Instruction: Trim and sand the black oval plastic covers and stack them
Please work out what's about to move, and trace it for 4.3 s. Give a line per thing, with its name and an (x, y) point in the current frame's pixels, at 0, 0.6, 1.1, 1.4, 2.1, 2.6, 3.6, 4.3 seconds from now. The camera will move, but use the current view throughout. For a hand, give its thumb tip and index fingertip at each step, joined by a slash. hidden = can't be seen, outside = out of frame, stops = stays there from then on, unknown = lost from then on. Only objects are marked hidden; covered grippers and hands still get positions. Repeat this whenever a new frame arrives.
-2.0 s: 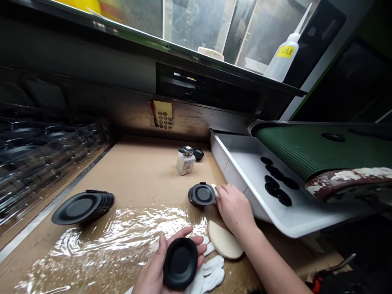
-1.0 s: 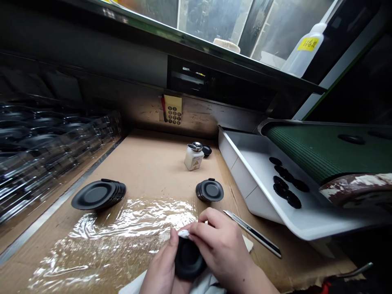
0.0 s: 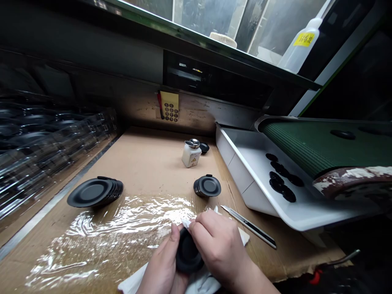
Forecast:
black oval plastic cover: (189, 252) (188, 247) (189, 243) (188, 244) (188, 242) stops
white wiping cloth: (186, 223) (212, 206) (232, 193) stops
beige sanding sponge pad: (244, 237) (244, 237) (244, 237) (224, 228) (205, 225) (205, 229) (213, 265) (213, 218)
left hand: (183, 224)/(194, 229) (184, 224)/(197, 220) (178, 221)/(193, 216) (173, 220)/(193, 218) (181, 221)/(195, 217) (182, 221)/(196, 217) stops
right hand: (193, 228)/(193, 238) (230, 171)/(229, 176) (232, 208)/(225, 203) (226, 235)/(219, 216) (212, 233)/(201, 225) (212, 235)/(200, 229) (219, 262)/(212, 252) (216, 224)/(209, 217)

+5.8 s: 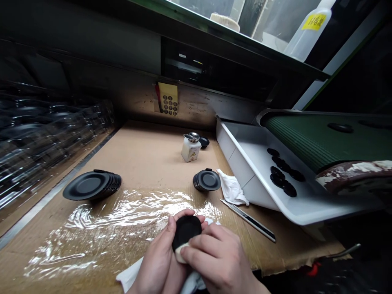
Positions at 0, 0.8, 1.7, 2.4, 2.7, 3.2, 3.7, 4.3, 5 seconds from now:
black oval plastic cover: (186, 234) (185, 236) (179, 238) (187, 229) (184, 233) (188, 234) stops
beige sanding sponge pad: (182, 253) (194, 233) (183, 219) (184, 244) (185, 233) (199, 236) (190, 246) (229, 213) hidden
left hand: (178, 215)/(192, 212) (171, 213)/(193, 209) (173, 215)/(188, 210) (170, 214)/(195, 214) (171, 214)/(195, 213) (172, 213)/(194, 212) (175, 215)/(193, 214) (185, 218)/(194, 208) (182, 215)/(195, 209)
right hand: (195, 251)/(183, 251) (205, 237)/(198, 227) (187, 226)/(182, 217) (188, 250)/(183, 238) (190, 246)/(184, 235) (215, 242)/(204, 234) (198, 250)/(190, 245) (232, 217)/(225, 209) (218, 234)/(210, 227)

